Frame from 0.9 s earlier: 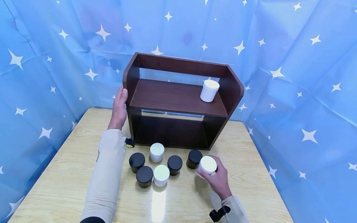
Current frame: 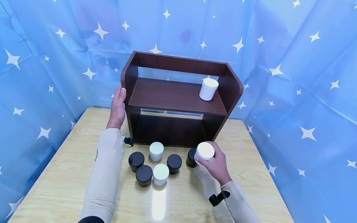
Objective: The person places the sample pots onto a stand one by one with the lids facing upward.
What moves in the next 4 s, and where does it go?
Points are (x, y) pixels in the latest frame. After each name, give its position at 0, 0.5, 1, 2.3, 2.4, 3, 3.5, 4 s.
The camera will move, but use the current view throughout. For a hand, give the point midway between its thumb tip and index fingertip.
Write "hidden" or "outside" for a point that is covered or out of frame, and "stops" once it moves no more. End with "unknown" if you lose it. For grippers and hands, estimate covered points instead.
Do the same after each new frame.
white sample pot: (204, 153) (203, 147) (204, 140) (208, 114) (207, 112) (199, 101) (195, 95) (193, 92)
right hand: (204, 150) (203, 144) (204, 137) (208, 109) (208, 108) (200, 96) (197, 90) (195, 88)

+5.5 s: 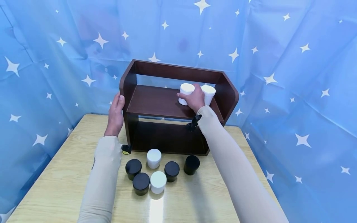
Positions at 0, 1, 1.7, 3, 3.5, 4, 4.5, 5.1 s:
right hand: (189, 89) (189, 82) (190, 74) (196, 99) (197, 111) (197, 126) (195, 135) (195, 143)

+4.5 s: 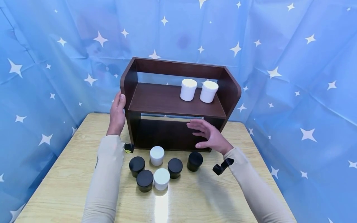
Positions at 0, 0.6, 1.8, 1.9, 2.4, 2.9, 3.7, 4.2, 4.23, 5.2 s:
black sample pot: (195, 161) (195, 161) (195, 161) (195, 161) (195, 161) (195, 161) (197, 160) (197, 157) (197, 157) (199, 148)
right hand: (196, 132) (197, 140) (197, 156) (196, 156) (195, 159) (194, 160) (195, 158) (195, 156) (195, 156) (197, 147)

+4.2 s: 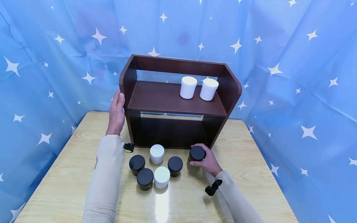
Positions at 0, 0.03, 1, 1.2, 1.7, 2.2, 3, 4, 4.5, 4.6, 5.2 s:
black sample pot: (197, 155) (197, 155) (199, 146) (200, 144) (202, 137) (205, 129) (211, 111) (212, 99) stops
right hand: (195, 155) (195, 154) (197, 145) (197, 143) (199, 136) (202, 128) (210, 108) (214, 95) stops

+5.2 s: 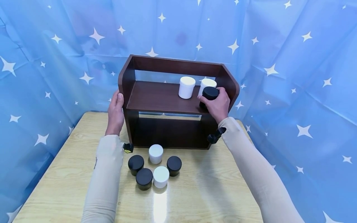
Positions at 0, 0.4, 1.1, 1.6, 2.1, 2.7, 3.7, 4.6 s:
right hand: (212, 93) (212, 92) (212, 90) (211, 84) (211, 84) (205, 89) (196, 105) (190, 120)

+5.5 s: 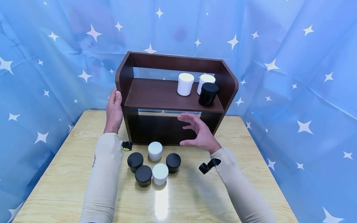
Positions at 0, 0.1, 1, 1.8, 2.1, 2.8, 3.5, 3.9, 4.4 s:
right hand: (184, 128) (184, 129) (181, 143) (175, 158) (174, 161) (173, 163) (172, 162) (173, 162) (175, 159)

